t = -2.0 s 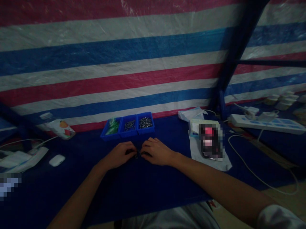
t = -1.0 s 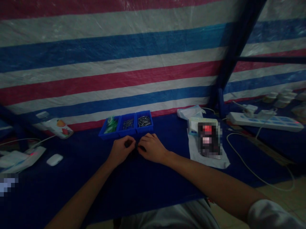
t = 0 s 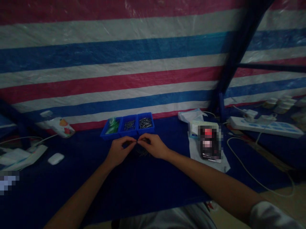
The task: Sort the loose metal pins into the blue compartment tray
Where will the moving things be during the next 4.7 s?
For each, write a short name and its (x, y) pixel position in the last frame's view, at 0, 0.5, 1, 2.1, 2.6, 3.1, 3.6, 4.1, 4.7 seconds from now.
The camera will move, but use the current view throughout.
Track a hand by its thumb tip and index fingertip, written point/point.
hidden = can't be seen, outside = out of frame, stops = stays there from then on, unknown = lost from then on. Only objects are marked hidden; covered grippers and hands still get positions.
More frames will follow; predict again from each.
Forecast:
metal pin: (137, 141) (138, 125) hidden hidden hidden hidden hidden hidden hidden
left hand: (136, 142)/(137, 141) (115, 130)/(118, 130) (129, 136)/(130, 138) (130, 137)/(130, 139) (130, 137)/(130, 139) (129, 137)/(130, 139) (130, 137)/(130, 139) (129, 137)/(130, 139) (133, 148)/(136, 145)
right hand: (139, 142)/(137, 142) (136, 123)/(137, 129) (202, 146)/(204, 134) (218, 150)/(221, 137) (223, 157)/(224, 150) (226, 159)/(222, 155) (208, 161)/(208, 149) (215, 162)/(212, 154) (219, 164)/(216, 160)

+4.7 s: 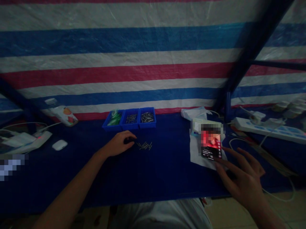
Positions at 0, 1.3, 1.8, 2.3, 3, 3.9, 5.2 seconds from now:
left hand: (133, 141)/(137, 138) (138, 145)/(139, 144) (137, 142)/(136, 145) (137, 144)/(139, 145) (136, 135)/(136, 133) (137, 137)/(138, 130) (141, 144)/(144, 140)
right hand: (218, 163)/(215, 159) (209, 150)/(209, 143) (208, 149)/(210, 140) (213, 164)/(210, 156) (210, 162)/(206, 155) (139, 141)/(134, 137) (140, 117)/(139, 122)

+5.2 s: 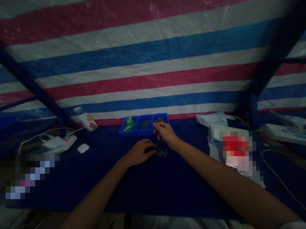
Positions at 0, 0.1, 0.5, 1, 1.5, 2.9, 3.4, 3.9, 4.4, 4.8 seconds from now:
left hand: (156, 151)/(159, 147) (157, 152)/(160, 147) (159, 161)/(160, 147) (157, 154)/(159, 151) (157, 149)/(158, 147) (141, 132)/(143, 135) (154, 156)/(156, 148) (152, 152)/(153, 152) (152, 152)/(153, 151) (150, 143)/(151, 144)
right hand: (155, 123)/(154, 128) (157, 129)/(157, 133) (167, 157)/(161, 151) (165, 153)/(160, 153) (166, 151)/(158, 150) (152, 122)/(152, 129) (159, 156)/(155, 153) (158, 153)/(154, 153) (157, 150)/(151, 150) (155, 149)/(154, 145)

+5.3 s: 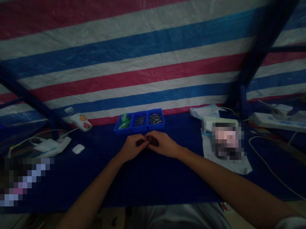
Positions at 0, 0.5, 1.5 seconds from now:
metal pin: (148, 142) (148, 136) hidden
left hand: (147, 141)/(148, 144) (141, 136)/(143, 133) (145, 146)/(148, 147)
right hand: (149, 145)/(145, 139) (150, 135)/(151, 139) (152, 144)/(149, 145)

